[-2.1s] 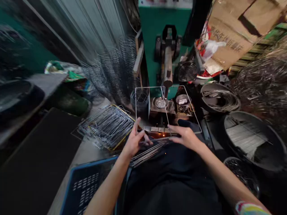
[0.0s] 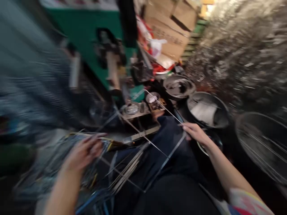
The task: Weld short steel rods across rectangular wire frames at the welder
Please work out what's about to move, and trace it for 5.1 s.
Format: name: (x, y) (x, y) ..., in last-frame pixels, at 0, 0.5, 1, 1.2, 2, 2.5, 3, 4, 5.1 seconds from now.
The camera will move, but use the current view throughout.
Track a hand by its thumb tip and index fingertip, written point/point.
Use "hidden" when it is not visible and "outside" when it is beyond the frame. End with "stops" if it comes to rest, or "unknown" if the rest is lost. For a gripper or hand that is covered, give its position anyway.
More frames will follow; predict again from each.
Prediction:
rectangular wire frame: (139, 136) (136, 129) (133, 123) (135, 126) (134, 122) (140, 122) (137, 120) (126, 118) (122, 115)
short steel pin: hidden hidden hidden (213, 137) (175, 126) (177, 133) (156, 119) (130, 114) (126, 108)
right hand: (185, 128)/(180, 127) (205, 138)/(208, 136) (211, 139)/(209, 135) (211, 137)/(209, 137) (176, 130)/(174, 127) (177, 135)/(177, 134) (157, 119)/(157, 119) (130, 113)/(132, 113) (126, 108)/(129, 108)

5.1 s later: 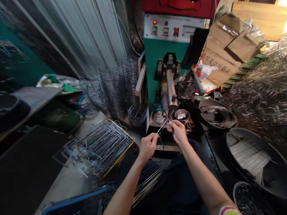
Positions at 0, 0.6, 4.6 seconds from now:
rectangular wire frame: (163, 127) (168, 122) hidden
left hand: (157, 135)/(160, 138) (161, 129)/(163, 133) (137, 201)/(131, 178)
right hand: (169, 122)/(170, 122) (173, 118)/(175, 119) (263, 160)/(257, 160)

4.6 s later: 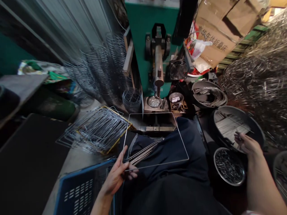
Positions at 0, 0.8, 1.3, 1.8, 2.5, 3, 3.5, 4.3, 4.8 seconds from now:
rectangular wire frame: (153, 139) (158, 130) (163, 132) (168, 132) (166, 130) (167, 131) (167, 131) (160, 131) (165, 133)
thin steel cross rod: (238, 137) (236, 134) (174, 120) (165, 123) (170, 123) (170, 118) (169, 121) stops
left hand: (131, 161)/(126, 148) (137, 156)/(130, 144) (143, 155)/(135, 144) (146, 157)/(138, 144) (145, 157)/(137, 145) (146, 158)/(138, 145) (146, 159)/(137, 146) (142, 159)/(134, 146) (144, 162)/(135, 148)
right hand: (239, 128)/(235, 130) (239, 139)/(240, 140) (182, 140)/(177, 130) (170, 141)/(165, 130) (175, 137)/(170, 128) (177, 139)/(173, 127) (174, 141)/(170, 130) (173, 137)/(170, 128) (175, 137)/(172, 129)

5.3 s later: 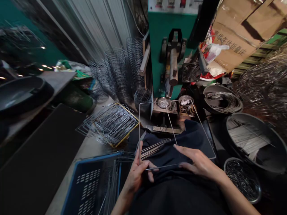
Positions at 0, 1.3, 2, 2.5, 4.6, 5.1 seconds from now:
rectangular wire frame: (173, 133) (177, 127) (170, 84) (168, 80) hidden (169, 119)
thin steel cross rod: (172, 130) (175, 122) (169, 83) (167, 80) hidden hidden
left hand: (148, 160)/(140, 144) (152, 155)/(144, 140) (151, 100)/(145, 92) (150, 97)/(143, 90) unknown
right hand: (181, 166)/(174, 145) (183, 159)/(176, 142) (176, 101)/(174, 91) (174, 97)/(170, 92) (248, 156)/(246, 156) (240, 171)/(241, 170)

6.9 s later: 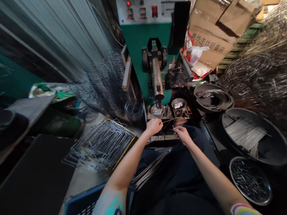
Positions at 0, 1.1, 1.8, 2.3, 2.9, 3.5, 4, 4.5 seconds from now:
rectangular wire frame: (161, 124) (160, 123) (158, 118) (157, 116) (156, 117) (159, 114) (160, 111) (157, 115)
short steel pin: (174, 127) (167, 121) (161, 114) (160, 112) (159, 111) (163, 112) (164, 107) hidden
left hand: (162, 122)/(161, 125) (153, 129)/(153, 133) (150, 130)/(151, 135) (149, 129)/(151, 134) (149, 128)/(150, 132) (151, 125)/(152, 130) (151, 119)/(152, 124) (152, 121)/(152, 125)
right hand: (172, 129)/(174, 131) (167, 120)/(168, 122) (161, 115)/(163, 117) (160, 114)/(162, 115) (160, 113)/(162, 114) (163, 111)/(164, 115) (163, 107)/(166, 111) (163, 138)/(167, 141)

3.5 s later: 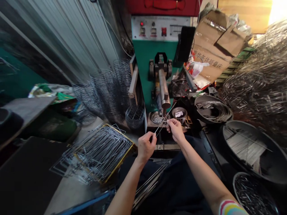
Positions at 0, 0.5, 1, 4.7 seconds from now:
left hand: (154, 133)/(155, 138) (155, 127)/(155, 132) (155, 130)/(155, 134) (152, 192)/(141, 172)
right hand: (167, 119)/(168, 123) (167, 115)/(169, 120) (166, 148)/(170, 151) (231, 159)/(224, 152)

